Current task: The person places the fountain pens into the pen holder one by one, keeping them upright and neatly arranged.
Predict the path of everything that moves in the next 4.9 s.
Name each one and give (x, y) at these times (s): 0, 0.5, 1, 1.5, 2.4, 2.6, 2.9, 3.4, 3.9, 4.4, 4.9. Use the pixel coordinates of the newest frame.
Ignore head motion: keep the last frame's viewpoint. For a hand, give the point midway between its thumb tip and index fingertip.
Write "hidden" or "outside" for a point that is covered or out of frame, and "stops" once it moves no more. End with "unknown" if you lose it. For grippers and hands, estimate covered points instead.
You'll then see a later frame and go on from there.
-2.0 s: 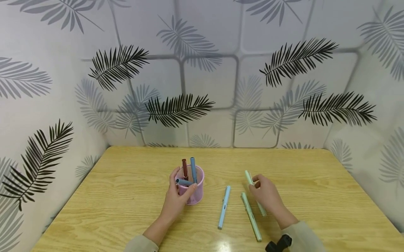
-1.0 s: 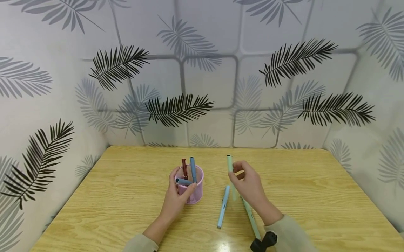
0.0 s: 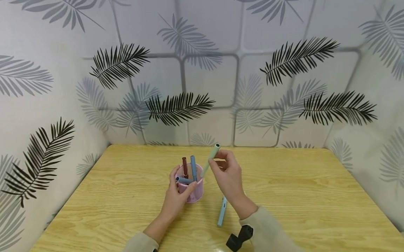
light green fountain pen: (209, 162) (203, 170) (200, 175) stops
right hand: (212, 155) (206, 163) (202, 170) (202, 173) (218, 177) (221, 179) (226, 182) (238, 185) (244, 192) (242, 196) (242, 196)

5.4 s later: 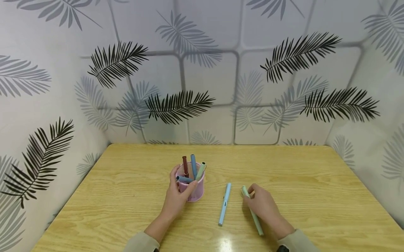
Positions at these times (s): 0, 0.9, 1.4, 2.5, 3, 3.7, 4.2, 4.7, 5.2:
light green fountain pen: (253, 210) (241, 194) (227, 187) (203, 173) (200, 174) stops
right hand: (244, 190) (236, 176) (228, 171) (207, 166) (204, 169) (202, 172) (209, 173) (219, 176) (228, 183)

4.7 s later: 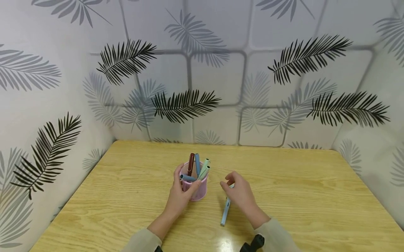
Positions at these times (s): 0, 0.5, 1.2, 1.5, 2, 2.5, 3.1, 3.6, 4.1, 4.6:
light blue fountain pen: (227, 204) (227, 204) (229, 204) (231, 204) (231, 203) (230, 198) (230, 184) (222, 171) (211, 165) (199, 171)
right hand: (223, 177) (231, 184) (226, 190) (227, 189) (228, 186) (227, 180) (230, 168) (226, 162) (218, 159) (206, 166)

